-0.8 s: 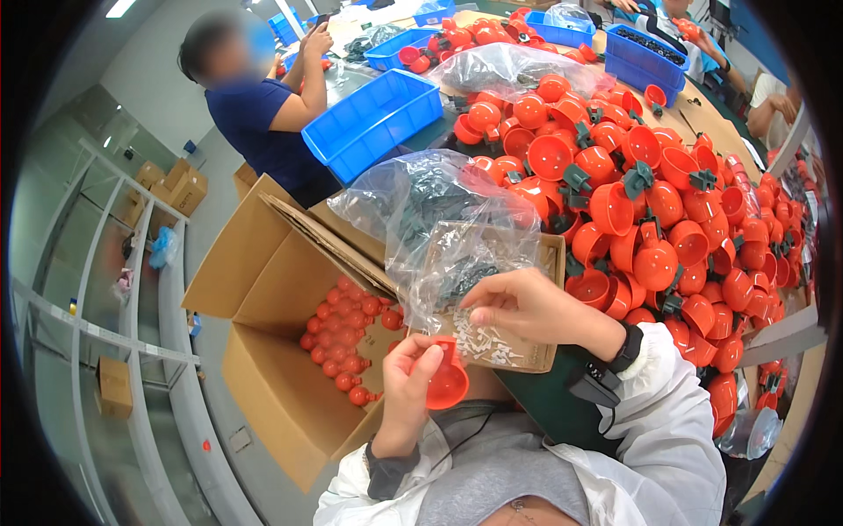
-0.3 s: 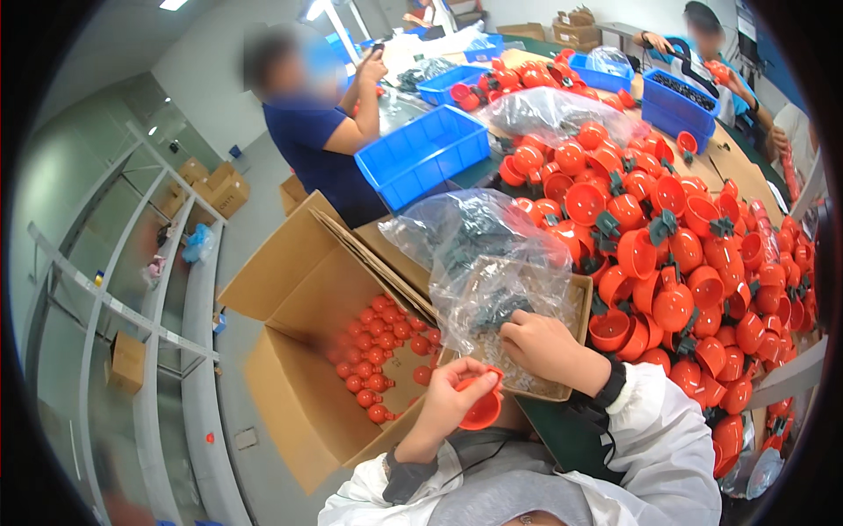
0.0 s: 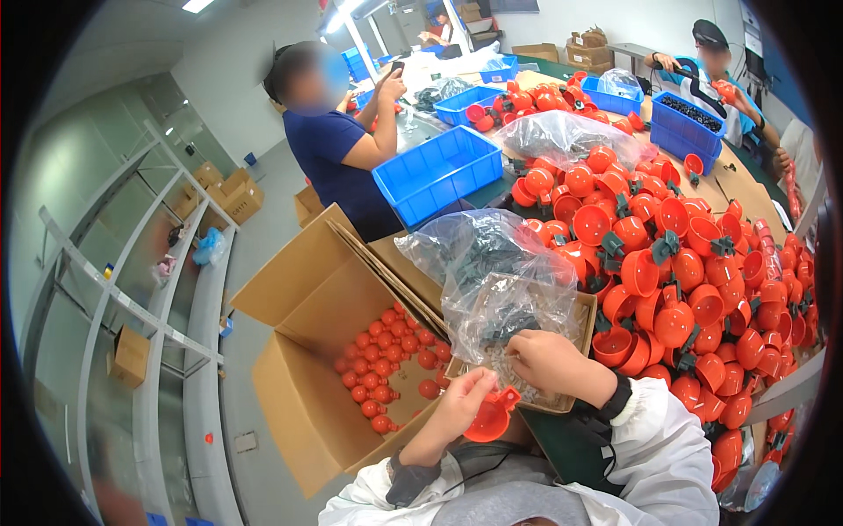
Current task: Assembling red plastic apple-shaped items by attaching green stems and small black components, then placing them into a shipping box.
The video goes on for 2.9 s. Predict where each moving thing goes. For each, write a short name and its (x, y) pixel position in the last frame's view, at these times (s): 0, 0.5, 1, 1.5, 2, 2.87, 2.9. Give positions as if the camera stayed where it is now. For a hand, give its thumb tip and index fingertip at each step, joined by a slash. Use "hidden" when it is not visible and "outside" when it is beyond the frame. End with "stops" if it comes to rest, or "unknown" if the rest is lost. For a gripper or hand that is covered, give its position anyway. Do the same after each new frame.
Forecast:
red plastic cup-shaped shell: (489, 418) (490, 413) (496, 406) (496, 402) (499, 408) (505, 399) (504, 399)
small white plastic pin: hidden (498, 362) (507, 355) (506, 347) (512, 356) stops
left hand: (491, 377)/(497, 384) (493, 369)/(511, 373) (494, 354)/(519, 366) (494, 352)/(518, 360) (498, 356)/(526, 370) (507, 350)/(530, 367) (507, 351)/(529, 364)

